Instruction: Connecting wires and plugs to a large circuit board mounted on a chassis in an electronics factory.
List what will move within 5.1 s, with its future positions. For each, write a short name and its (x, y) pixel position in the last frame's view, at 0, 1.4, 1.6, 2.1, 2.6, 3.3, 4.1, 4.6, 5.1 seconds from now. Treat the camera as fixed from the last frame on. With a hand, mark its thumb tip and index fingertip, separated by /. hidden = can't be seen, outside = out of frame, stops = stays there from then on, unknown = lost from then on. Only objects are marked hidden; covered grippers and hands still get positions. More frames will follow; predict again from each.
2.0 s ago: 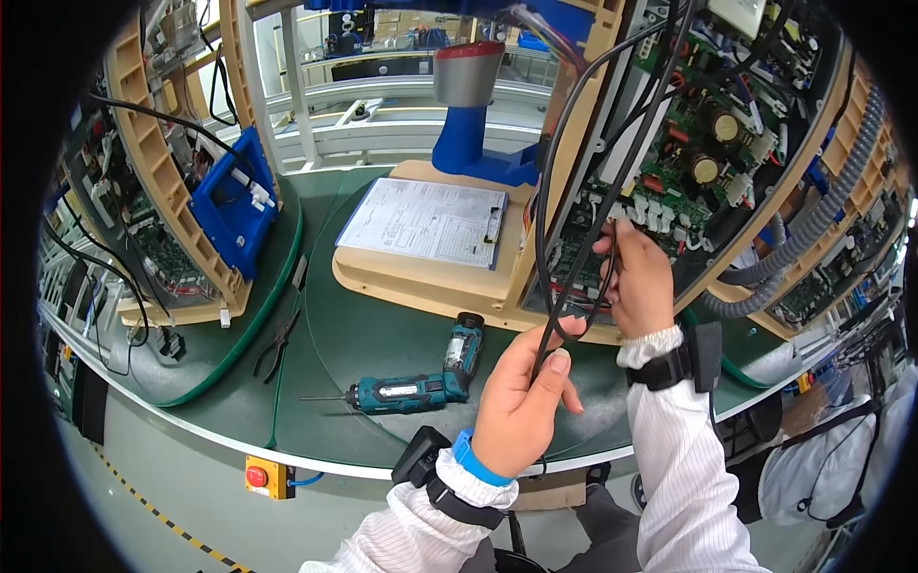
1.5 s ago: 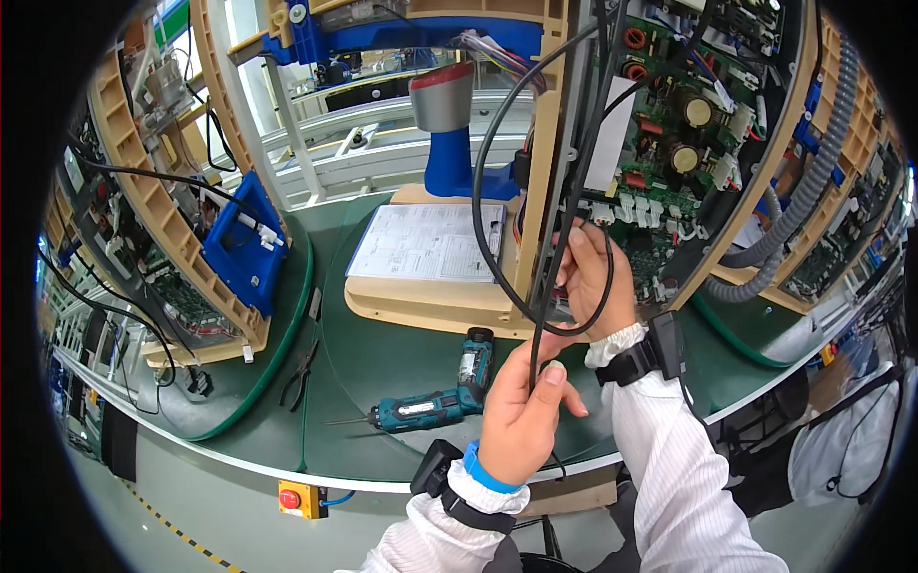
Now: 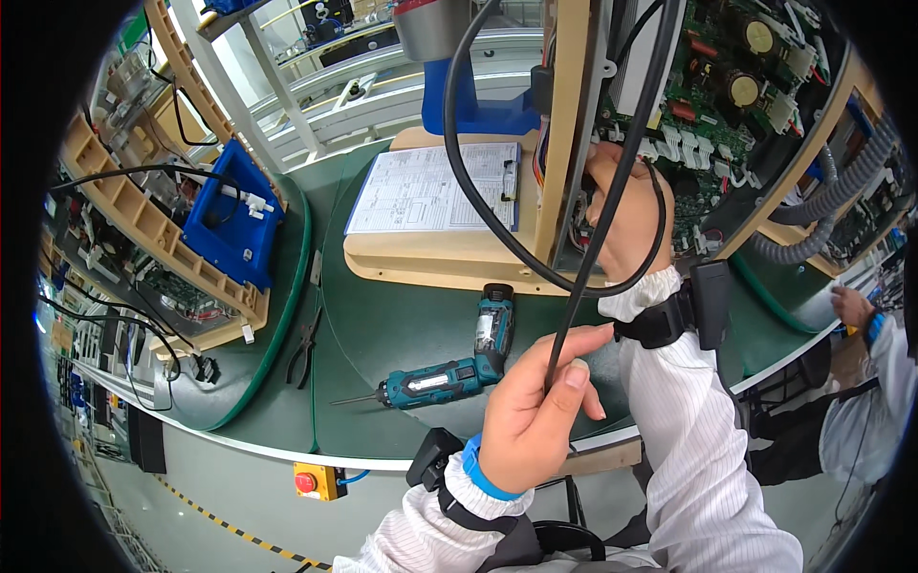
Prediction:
black cable with white plug and label: (591, 258) (580, 170) (585, 192) (524, 290) (556, 359) (566, 383) (552, 374) (527, 392) (524, 404)
looped black cable: (488, 218) (538, 7) (528, 6) outside hidden hidden hidden hidden hidden
left hand: (574, 371)/(593, 332) outside outside (587, 363)/(591, 375) (614, 354)/(640, 369) (558, 345)/(582, 367) (587, 361)/(610, 379) (595, 371)/(620, 384) (596, 377)/(620, 388)
right hand: (588, 150)/(580, 152) (576, 171)/(574, 184) (566, 162)/(563, 174) (594, 424)/(578, 417) (715, 453)/(710, 441) (825, 418)/(811, 385) (774, 242)/(753, 243) (704, 220)/(705, 223) (703, 215)/(706, 218)

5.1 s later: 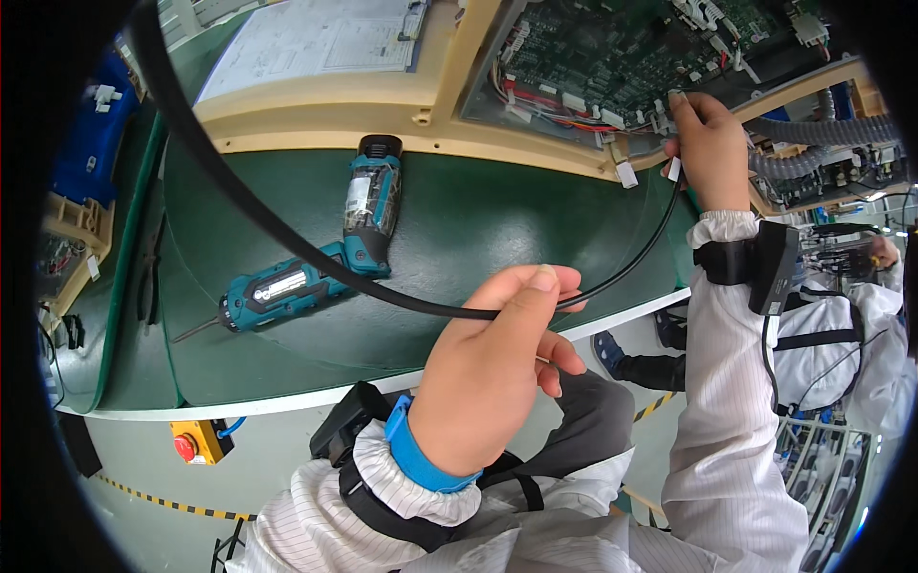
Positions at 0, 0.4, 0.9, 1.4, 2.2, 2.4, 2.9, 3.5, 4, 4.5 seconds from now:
black cable with white plug and label: (423, 307) (409, 297) (461, 259) (468, 252) (428, 218) (423, 216) (406, 207) (428, 204) (435, 198) (451, 174)
left hand: (543, 270)/(568, 288) (538, 263)/(560, 270) (552, 249)/(568, 246) (579, 245)/(592, 244) (528, 225)/(545, 230) (536, 224)/(554, 231) (513, 218)/(531, 220) (514, 223)/(531, 219) (528, 221)/(536, 198) (560, 215)/(562, 189)
right hand: (674, 96)/(671, 103) (668, 84)/(671, 93) (672, 89)/(697, 89) (674, 94)/(686, 89) (672, 106)/(687, 121) (673, 109)/(692, 117) (640, 172)/(610, 168) (642, 159)/(604, 162) (642, 134)/(602, 143) (615, 143)/(623, 136)

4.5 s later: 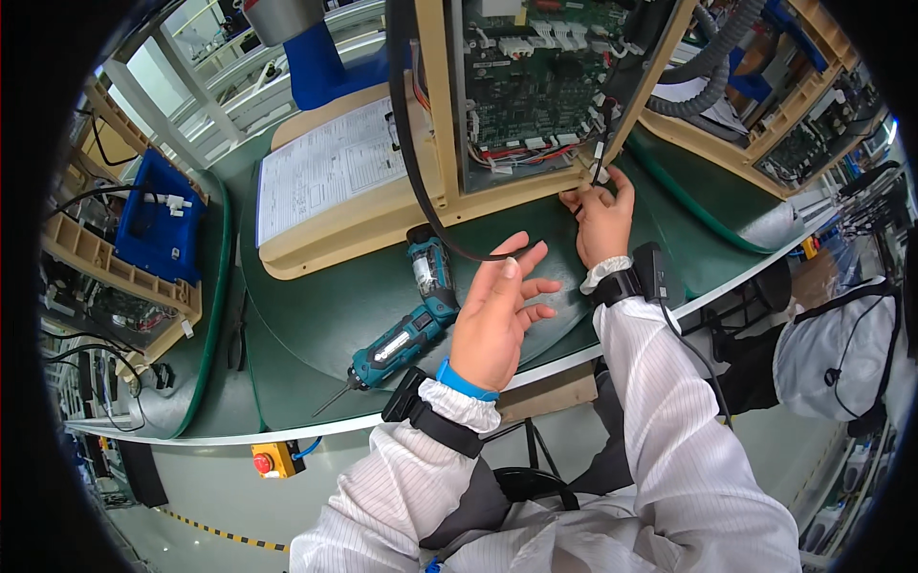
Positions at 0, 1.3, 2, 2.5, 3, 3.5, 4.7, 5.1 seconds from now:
black cable with white plug and label: (452, 245) (378, 251) (366, 183) (364, 198) (395, 173) (435, 131) (377, 151) (400, 149)
left hand: (510, 261)/(525, 239) (479, 207)/(487, 192) (451, 158)/(455, 163) (458, 174)/(455, 174) (464, 175)/(461, 177) (476, 161)/(470, 173) (477, 154)/(466, 156) (486, 147)/(475, 158)
right hand: (589, 182)/(601, 172) (578, 179)/(584, 154) (546, 206)/(544, 177) (515, 223)/(505, 196) (509, 223)/(503, 195) (504, 223)/(500, 199) (523, 205)/(536, 171) (524, 199)/(532, 165)

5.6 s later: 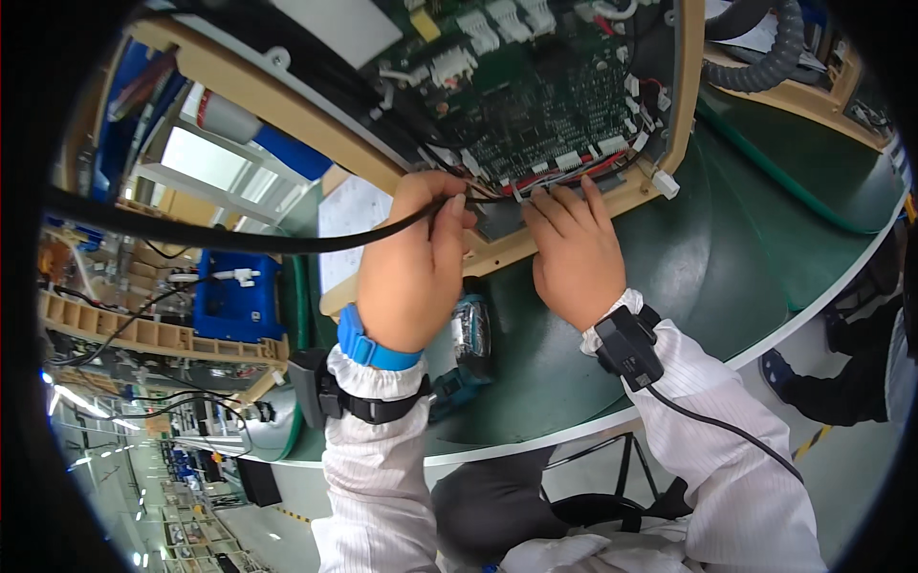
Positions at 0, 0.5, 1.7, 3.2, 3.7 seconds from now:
black cable with white plug and label: (359, 239) (267, 47) outside hidden hidden
left hand: (458, 201)/(455, 185) (291, 62)/(300, 45) (168, 14)/(179, 19) unknown
right hand: (546, 243)/(536, 209) (546, 248)/(535, 197) (453, 159)/(430, 114) outside outside

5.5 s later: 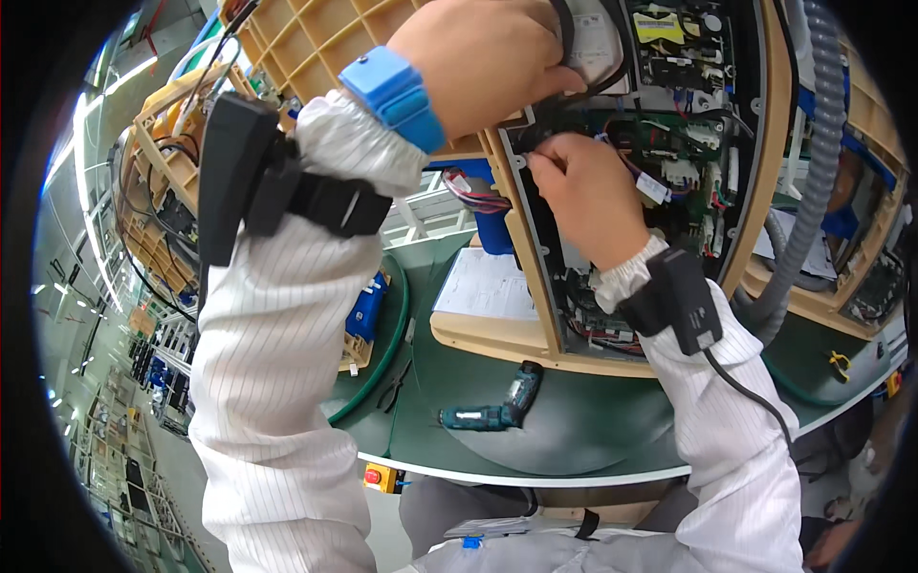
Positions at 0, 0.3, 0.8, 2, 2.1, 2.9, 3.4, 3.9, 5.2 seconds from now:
black cable with white plug and label: (567, 36) (554, 39) (567, 35) (569, 99) (564, 96) (540, 29) (504, 39) (522, 35) (524, 25)
looped black cable: (610, 79) (594, 84) (608, 74) (613, 74) (606, 76) (585, 35) (520, 48) (532, 31) (534, 25)
left hand: (561, 82)/(528, 62) (564, 80)/(540, 66) (562, 74)/(552, 65) (573, 71)/(544, 67) (570, 80)/(543, 71) (536, 18)/(520, 12) outside outside outside
right hand: (532, 158)/(538, 167) (537, 153)/(553, 161) (540, 149)/(557, 153) (551, 144)/(566, 145) (550, 140)/(565, 141) (599, 73)/(596, 72) (570, 79)/(555, 46) (513, 131)/(528, 52) (532, 104)/(532, 57)

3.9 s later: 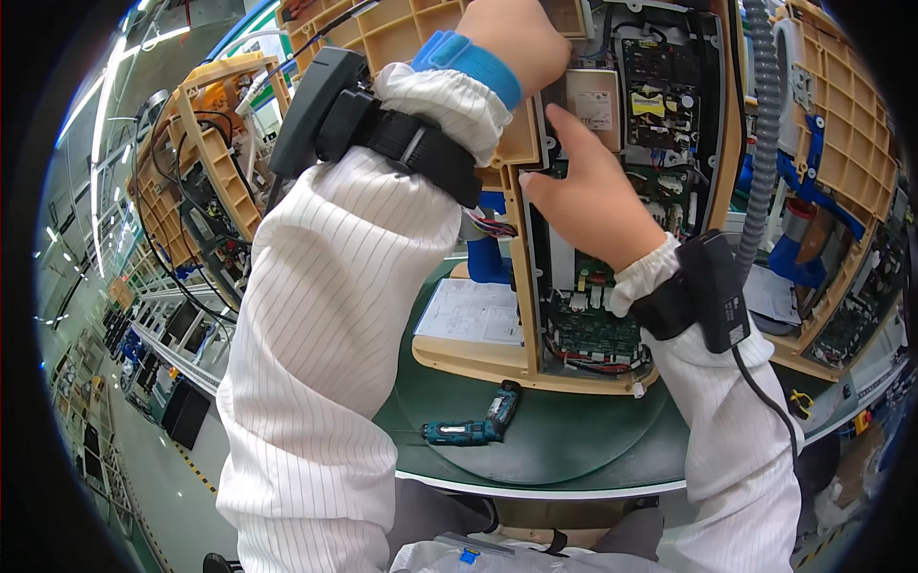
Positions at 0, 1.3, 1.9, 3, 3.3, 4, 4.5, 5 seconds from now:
black cable with white plug and label: (552, 97) (554, 88) (556, 74) (541, 68) (548, 74) (543, 85) stops
looped black cable: (559, 95) (561, 88) (565, 74) (547, 69) (553, 75) (549, 86) stops
black cable with green wire: (330, 26) (330, 26) (330, 26) (330, 26) (330, 26) (330, 26) outside (509, 11)
left hand: (555, 32)/(541, 16) (559, 39)/(526, 30) (544, 15)/(511, 9) outside outside outside outside (509, 63)/(494, 57)
right hand: (530, 172)/(551, 107) (547, 151)/(553, 113) (554, 153)/(557, 117) (515, 464)/(510, 455) (513, 461)/(508, 454) (511, 458)/(507, 451) (506, 454)/(502, 447) (504, 449)/(501, 444)

